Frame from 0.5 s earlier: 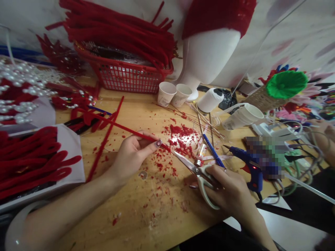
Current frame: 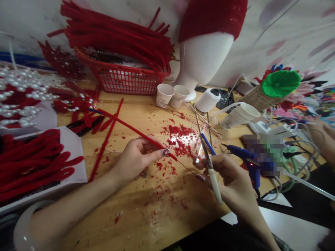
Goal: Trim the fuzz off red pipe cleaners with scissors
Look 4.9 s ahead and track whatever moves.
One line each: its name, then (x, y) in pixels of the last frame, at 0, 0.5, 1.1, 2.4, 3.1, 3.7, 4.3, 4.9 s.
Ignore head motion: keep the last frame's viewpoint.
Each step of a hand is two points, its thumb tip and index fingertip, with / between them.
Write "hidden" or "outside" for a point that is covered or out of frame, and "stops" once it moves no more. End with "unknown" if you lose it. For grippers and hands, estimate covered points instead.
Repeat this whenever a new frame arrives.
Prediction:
white-handled scissors: (210, 166) (197, 168) (200, 170) (195, 169) (197, 168) (197, 168) (201, 167) (193, 164)
red pipe cleaner: (139, 132) (149, 138) (159, 145) (150, 140) (150, 140) (151, 140) (151, 137) (153, 139)
left hand: (167, 151)/(165, 149) (171, 160)/(170, 159) (171, 150)/(168, 150) (163, 147)/(163, 147) (163, 146)/(163, 146) (163, 147)/(163, 147) (161, 140)/(157, 141) (164, 141)/(160, 143)
right hand: (199, 177)/(206, 168) (185, 181)/(194, 171) (192, 183)/(200, 178) (201, 176)/(206, 174) (205, 177)/(210, 178) (204, 175)/(210, 178) (205, 175)/(209, 171) (200, 169)/(202, 167)

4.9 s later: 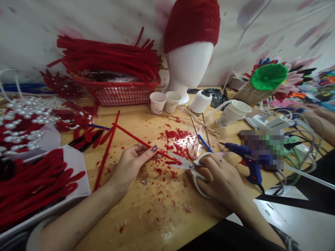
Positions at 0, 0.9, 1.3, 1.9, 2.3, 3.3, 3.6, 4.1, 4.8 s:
left hand: (158, 147)/(155, 150) (155, 147)/(153, 146) (155, 146)/(149, 145) (156, 147)/(149, 146) (155, 148)/(148, 146) (155, 148)/(152, 151) stops
right hand: (198, 171)/(200, 168) (194, 171)/(199, 170) (195, 172)/(201, 169) (192, 173)/(200, 171) (194, 175)/(202, 174) (194, 174)/(201, 173) (194, 172)/(200, 170) (196, 173)/(201, 173) (196, 172)/(203, 175)

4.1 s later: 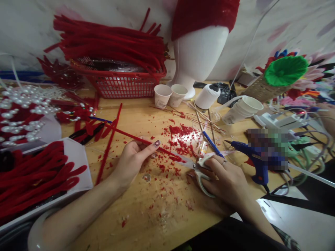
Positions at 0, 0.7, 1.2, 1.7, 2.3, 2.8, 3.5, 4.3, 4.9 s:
white-handled scissors: (195, 165) (196, 165) (193, 167) (193, 168) (194, 166) (195, 166) (196, 168) (210, 158) (224, 152)
red pipe cleaner: (148, 143) (147, 143) (149, 146) (149, 146) (150, 144) (150, 144) (150, 148) (150, 145) (153, 151)
left hand: (160, 144)/(157, 146) (159, 143)/(156, 145) (167, 153)/(164, 154) (169, 155)/(166, 154) (161, 146)/(159, 145) (161, 146)/(160, 146) (168, 153)/(162, 153) (162, 149)/(158, 148) (164, 153)/(157, 150)
right hand: (200, 171)/(205, 171) (201, 170)/(208, 174) (197, 172)/(203, 172) (197, 173)/(203, 172) (198, 171)/(206, 173) (199, 172)/(208, 174) (199, 173)/(207, 174) (209, 166)/(220, 167) (233, 148)/(219, 172)

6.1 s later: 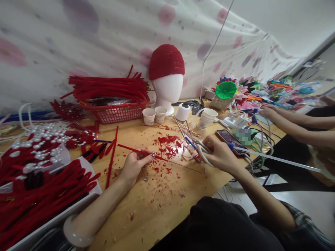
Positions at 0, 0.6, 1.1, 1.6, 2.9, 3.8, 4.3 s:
white-handled scissors: (198, 146) (176, 155) (186, 156) (177, 162) (174, 162) (177, 163) (177, 162)
red pipe cleaner: (148, 155) (142, 149) (140, 149) stops
left hand: (155, 155)/(151, 154) (149, 145)/(148, 150) (148, 147)/(144, 150) (153, 151)/(146, 154) (153, 151)/(148, 154) (150, 147)/(145, 149) (149, 145)/(144, 149)
right hand: (196, 152)/(204, 150) (172, 163)/(179, 157) (187, 162)/(189, 157) (181, 165)/(182, 162) (179, 165)/(182, 163) (180, 166)/(184, 164) (181, 166)/(184, 164)

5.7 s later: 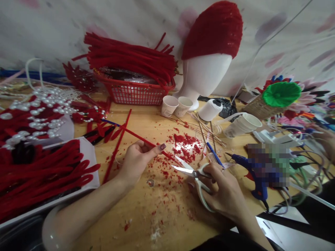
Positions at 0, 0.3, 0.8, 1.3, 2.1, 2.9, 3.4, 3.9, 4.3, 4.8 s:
white-handled scissors: (195, 174) (193, 174) (193, 174) (193, 175) (194, 176) (196, 172) (205, 171) (214, 181) (214, 185) (198, 179)
red pipe cleaner: (150, 144) (150, 145) (150, 144) (150, 144) (150, 144) (152, 146) (155, 145) (157, 147) (159, 150) (160, 149)
left hand: (163, 147)/(156, 149) (165, 149)/(157, 150) (165, 151)/(158, 150) (165, 152)/(158, 151) (167, 149)/(157, 148) (169, 155)/(162, 152) (169, 153)/(163, 147) (167, 150)/(160, 145) (167, 150)/(161, 146) (171, 156)/(163, 147)
right hand: (196, 181)/(202, 178) (196, 183)/(203, 183) (194, 183)/(204, 183) (195, 182)/(204, 184) (197, 181)/(204, 183) (199, 180)/(203, 178) (205, 182)/(213, 180) (216, 171)/(218, 201) (225, 185)/(221, 204) (188, 180)/(198, 179)

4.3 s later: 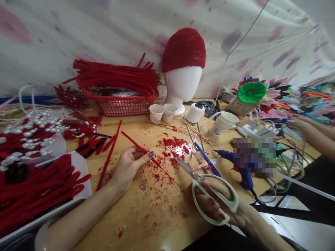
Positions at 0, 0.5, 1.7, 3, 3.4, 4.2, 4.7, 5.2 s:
white-handled scissors: (198, 179) (184, 176) (186, 171) (183, 173) stops
right hand: (206, 177)/(206, 196) (175, 178)/(185, 176) (193, 179)/(195, 173) (188, 181)/(192, 176) (188, 179)/(192, 175) (189, 180)/(192, 176) (187, 182)/(193, 179) (188, 180)/(194, 179)

